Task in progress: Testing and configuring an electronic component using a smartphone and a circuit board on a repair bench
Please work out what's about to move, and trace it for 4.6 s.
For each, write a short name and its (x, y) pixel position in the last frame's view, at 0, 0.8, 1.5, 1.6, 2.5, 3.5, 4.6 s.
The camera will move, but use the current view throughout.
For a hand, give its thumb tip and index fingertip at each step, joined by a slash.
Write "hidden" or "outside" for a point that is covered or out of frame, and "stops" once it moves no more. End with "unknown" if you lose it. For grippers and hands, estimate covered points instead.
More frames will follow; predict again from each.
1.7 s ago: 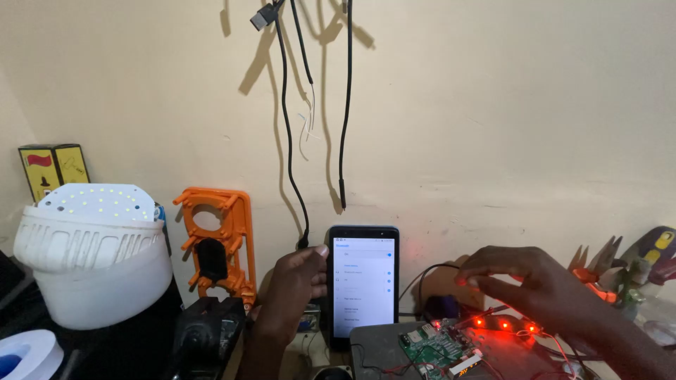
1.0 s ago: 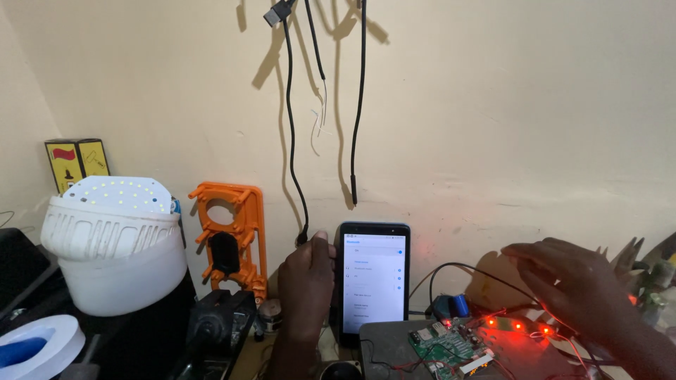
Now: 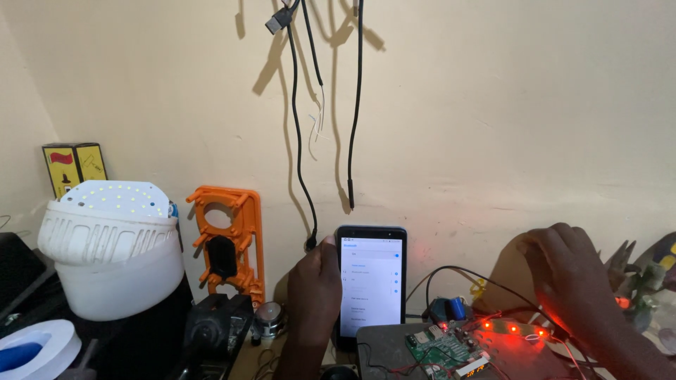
left hand: (329, 239)/(337, 279) (328, 239)/(344, 273) (324, 241)/(336, 275) (325, 245)/(333, 280) (345, 274)/(350, 253) (348, 307)/(361, 260) (348, 309)/(361, 257)

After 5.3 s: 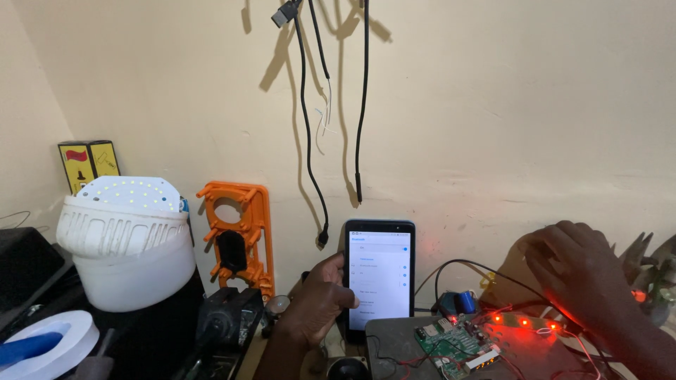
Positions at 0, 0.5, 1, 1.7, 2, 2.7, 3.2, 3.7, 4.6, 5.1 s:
left hand: (356, 305)/(370, 254) (357, 303)/(370, 253) (358, 301)/(369, 254) (358, 303)/(370, 253) (360, 302)/(370, 252) (363, 301)/(370, 254) (364, 300)/(371, 255) (364, 301)/(372, 257) (365, 301)/(371, 256) (371, 297)/(372, 259)

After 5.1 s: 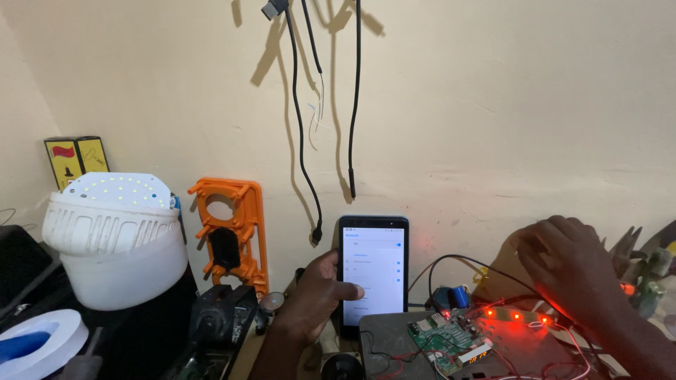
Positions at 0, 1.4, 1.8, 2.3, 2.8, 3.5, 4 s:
left hand: (364, 294)/(365, 255) (345, 289)/(361, 246) (348, 288)/(362, 246) (321, 229)/(346, 245) (327, 236)/(339, 268) (331, 238)/(330, 276) (346, 233)/(354, 253)

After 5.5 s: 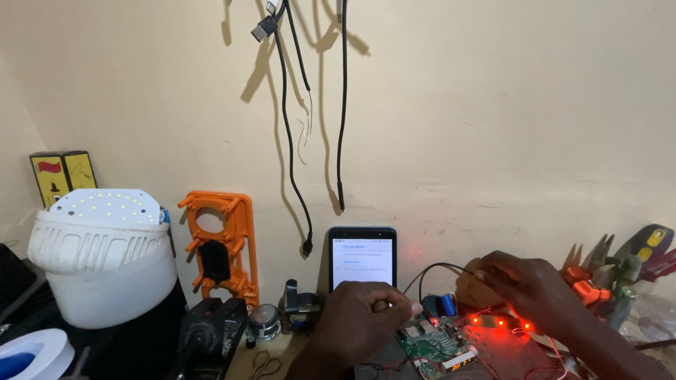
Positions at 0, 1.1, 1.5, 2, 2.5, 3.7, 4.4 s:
left hand: (416, 306)/(412, 317) (328, 259)/(320, 287) (328, 262)/(320, 288) stops
right hand: (480, 275)/(481, 277) (516, 260)/(524, 267) (514, 261)/(514, 262) stops

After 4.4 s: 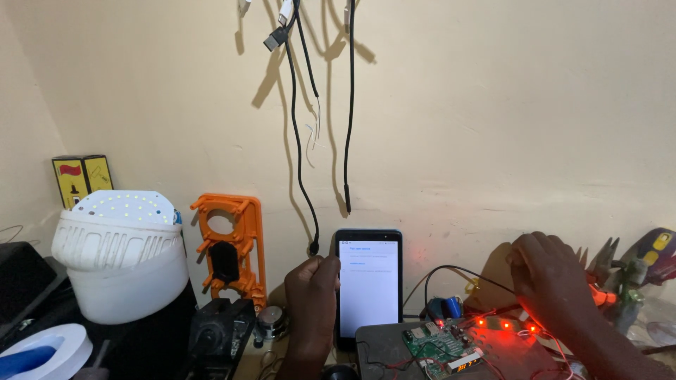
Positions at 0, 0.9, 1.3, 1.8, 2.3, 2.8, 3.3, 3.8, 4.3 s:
left hand: (337, 265)/(329, 290) (337, 264)/(331, 288) (337, 264)/(331, 288) (337, 264)/(333, 288) (337, 265)/(331, 288) (337, 265)/(331, 289) (336, 252)/(326, 286) (351, 268)/(330, 260) (315, 257)/(330, 259)

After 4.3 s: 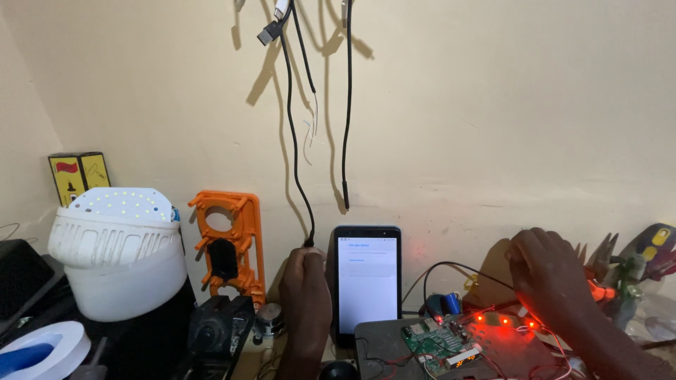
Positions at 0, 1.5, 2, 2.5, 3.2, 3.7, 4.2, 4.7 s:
left hand: (314, 254)/(329, 257) (312, 247)/(331, 260) (314, 247)/(332, 261) (316, 247)/(332, 262) (383, 299)/(325, 243) (337, 252)/(322, 241) (309, 253)/(325, 253) (308, 250)/(327, 255)

